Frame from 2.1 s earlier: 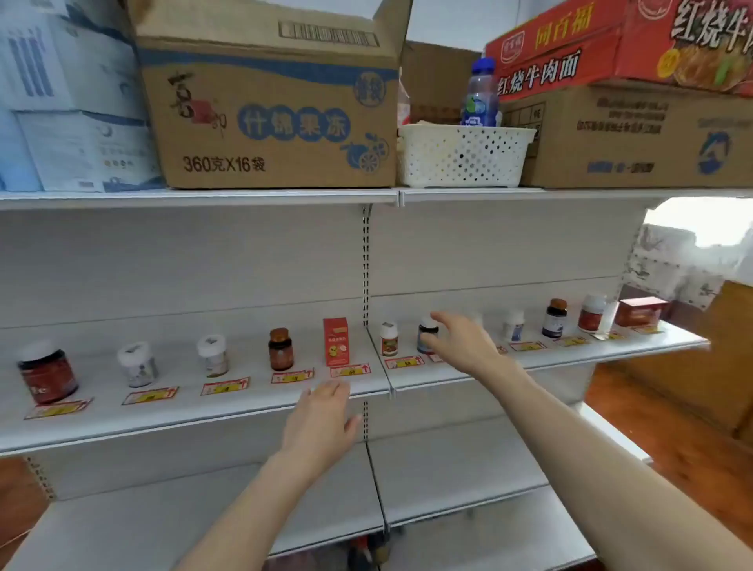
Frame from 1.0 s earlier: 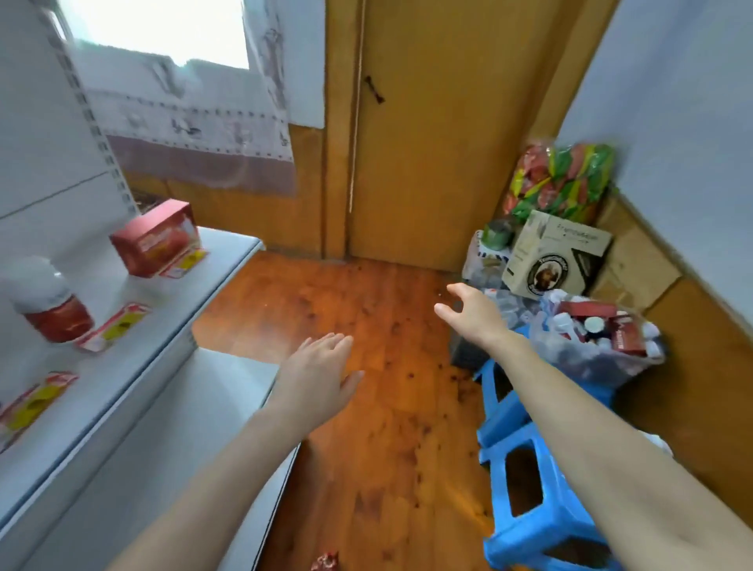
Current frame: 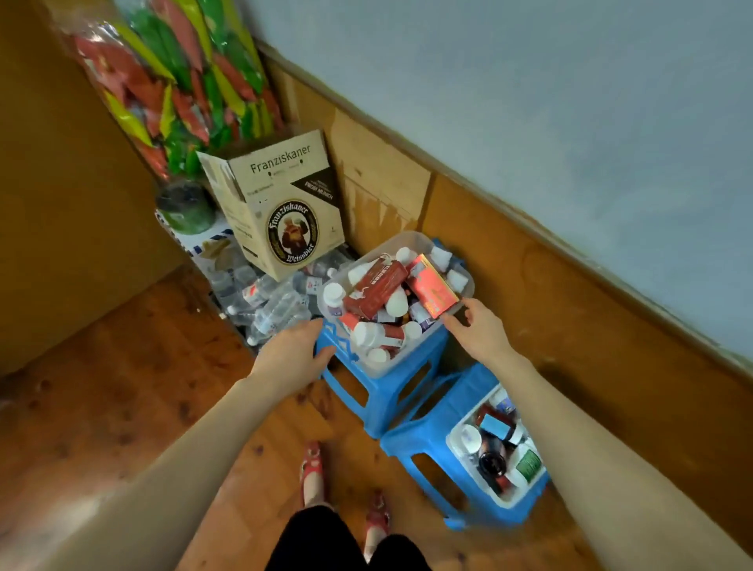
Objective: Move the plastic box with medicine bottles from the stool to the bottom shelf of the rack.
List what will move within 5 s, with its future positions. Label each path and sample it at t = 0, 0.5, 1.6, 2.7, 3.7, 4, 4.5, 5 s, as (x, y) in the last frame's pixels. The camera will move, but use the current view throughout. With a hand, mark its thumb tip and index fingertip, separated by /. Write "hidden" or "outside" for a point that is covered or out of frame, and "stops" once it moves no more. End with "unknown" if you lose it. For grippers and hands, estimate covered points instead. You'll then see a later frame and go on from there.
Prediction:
large clear plastic box with blue handles: (394, 303) (394, 303) (374, 381) outside hidden hidden hidden hidden
left hand: (335, 342)/(325, 321) (361, 257)/(354, 255) (304, 367)/(314, 351) unknown
right hand: (442, 315)/(453, 302) (427, 320)/(449, 323) (435, 344)/(431, 318) outside unknown

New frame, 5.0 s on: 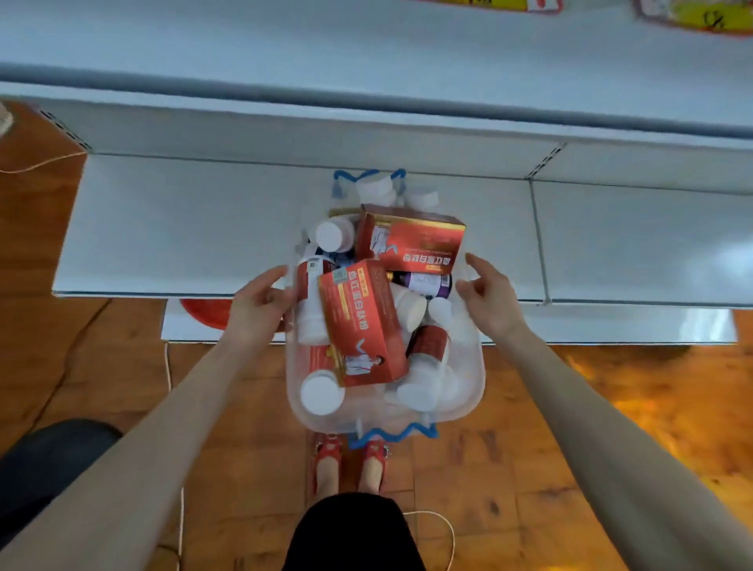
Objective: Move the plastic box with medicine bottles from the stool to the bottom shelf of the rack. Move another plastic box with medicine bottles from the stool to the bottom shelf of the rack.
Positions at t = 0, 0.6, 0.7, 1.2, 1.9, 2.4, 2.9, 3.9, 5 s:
large clear plastic box with blue handles: (382, 308) (386, 229) (386, 228) (399, 237) stops
left hand: (293, 286)/(292, 263) (304, 185)/(306, 166) (304, 185)/(306, 167) (289, 246)/(282, 232) outside outside outside outside outside
right hand: (460, 276)/(466, 250) (459, 191)/(466, 168) (459, 190)/(467, 167) (485, 232)/(491, 227) outside outside outside outside outside

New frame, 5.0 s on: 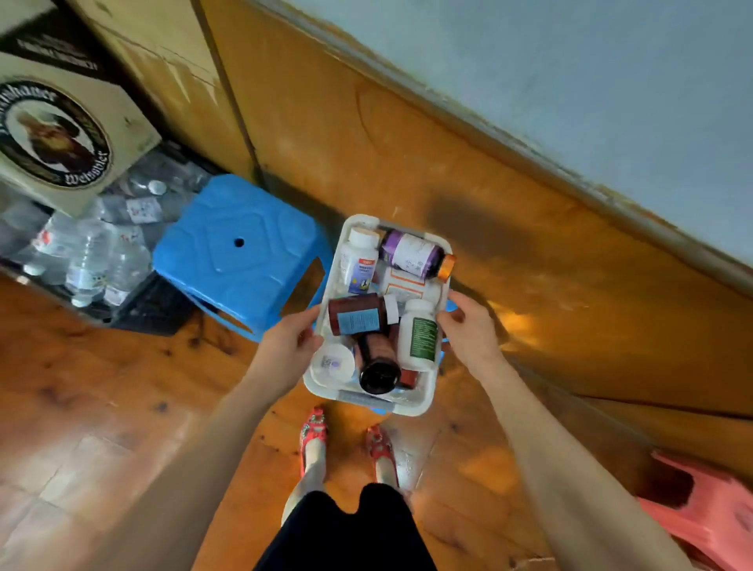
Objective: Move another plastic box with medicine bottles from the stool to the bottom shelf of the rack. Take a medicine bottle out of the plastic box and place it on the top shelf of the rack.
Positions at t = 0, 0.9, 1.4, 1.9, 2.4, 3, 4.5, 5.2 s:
small white plastic box: (381, 314) outside outside hidden hidden outside outside outside
amber bottle with orange cap and copper label: (376, 363) outside outside outside outside outside outside outside
dark bottle with blue label and white cap: (361, 314) outside outside hidden outside outside outside outside
white bottle with green label: (418, 336) outside outside hidden hidden outside outside outside
white bottle with gold-trimmed label: (334, 364) outside outside outside outside outside outside outside
left hand: (316, 335)/(331, 304) outside unknown
right hand: (439, 311)/(437, 291) outside outside unknown

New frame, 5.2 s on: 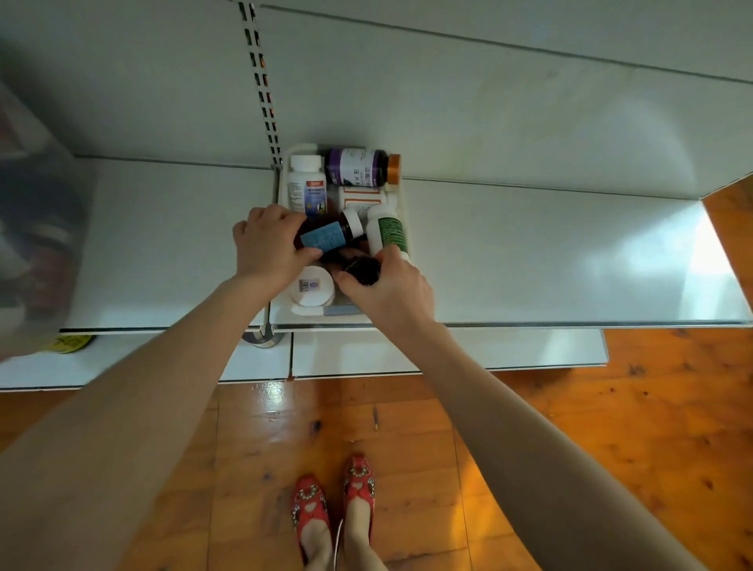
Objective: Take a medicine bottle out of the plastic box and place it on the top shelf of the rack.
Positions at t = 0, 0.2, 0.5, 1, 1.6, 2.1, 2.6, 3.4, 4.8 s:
amber bottle with orange cap and copper label: (359, 267) (369, 268) (391, 319) (461, 532) hidden hidden hidden hidden hidden
dark bottle with blue label and white cap: (326, 233) (316, 227) (285, 296) (191, 400) hidden hidden hidden hidden hidden
left hand: (316, 245)/(301, 212) (314, 248)/(292, 228) (288, 325)/(258, 310) unknown
right hand: (338, 267)/(373, 263) (363, 266)/(390, 258) (411, 338)/(421, 309) outside/(560, 529) unknown

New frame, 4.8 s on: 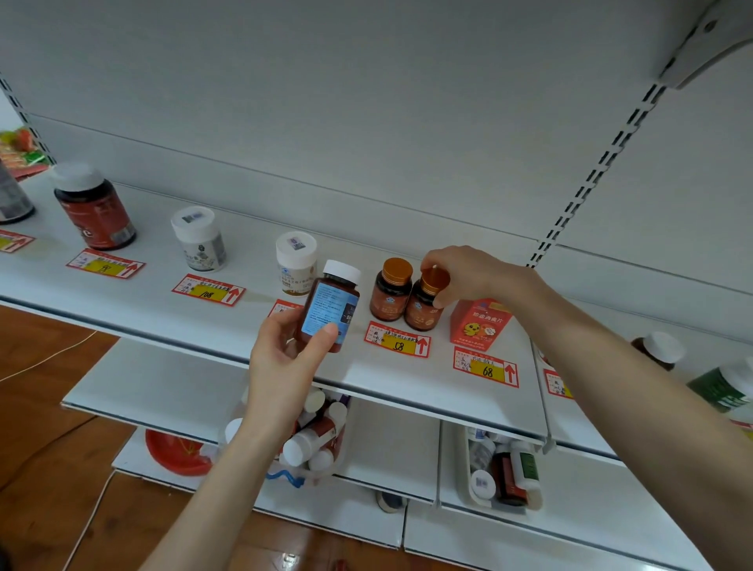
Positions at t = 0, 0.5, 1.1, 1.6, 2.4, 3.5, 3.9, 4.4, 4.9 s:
dark bottle with blue label and white cap: (329, 307) (371, 311) (592, 391) (726, 392) (675, 371) stops
white bottle with green label: (525, 466) (525, 466) (525, 466) (525, 466) (525, 466) (525, 466) (527, 465) (522, 458) (576, 502)
white bottle with gold-trimmed label: (482, 484) (482, 484) (482, 484) (482, 484) (482, 484) (482, 484) (490, 483) (487, 479) (532, 532)
left hand: (331, 322)/(313, 307) (357, 332)/(369, 322) (570, 398)/(585, 397) (606, 483)/(607, 452) (590, 479)/(596, 448) (505, 568)/(509, 547) (487, 519)/(478, 495) (502, 482)/(477, 465) (535, 529)/(513, 516)
right hand: (431, 302)/(419, 267) (424, 246)/(418, 252) (619, 357)/(615, 352) (752, 377)/(746, 353) (698, 360)/(689, 341) (615, 507)/(607, 504) (529, 470)/(539, 463) (517, 467)/(532, 459) (570, 521)/(584, 487)

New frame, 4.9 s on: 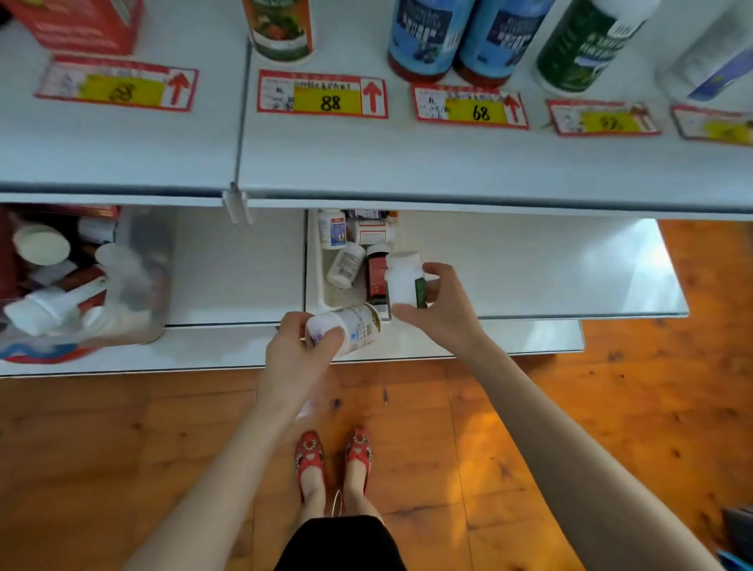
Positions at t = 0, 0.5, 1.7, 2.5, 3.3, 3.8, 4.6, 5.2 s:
white bottle with green label: (406, 283) (486, 302) outside outside hidden hidden hidden hidden
white bottle with gold-trimmed label: (345, 328) (326, 365) (593, 116) (576, 113) (112, 44) hidden outside outside
left hand: (340, 325)/(321, 318) (291, 361)/(292, 334) (555, 89)/(556, 57) (543, 95)/(532, 87) unknown
right hand: (391, 306)/(420, 264) (435, 315)/(475, 236) outside outside (223, 26)/outside unknown

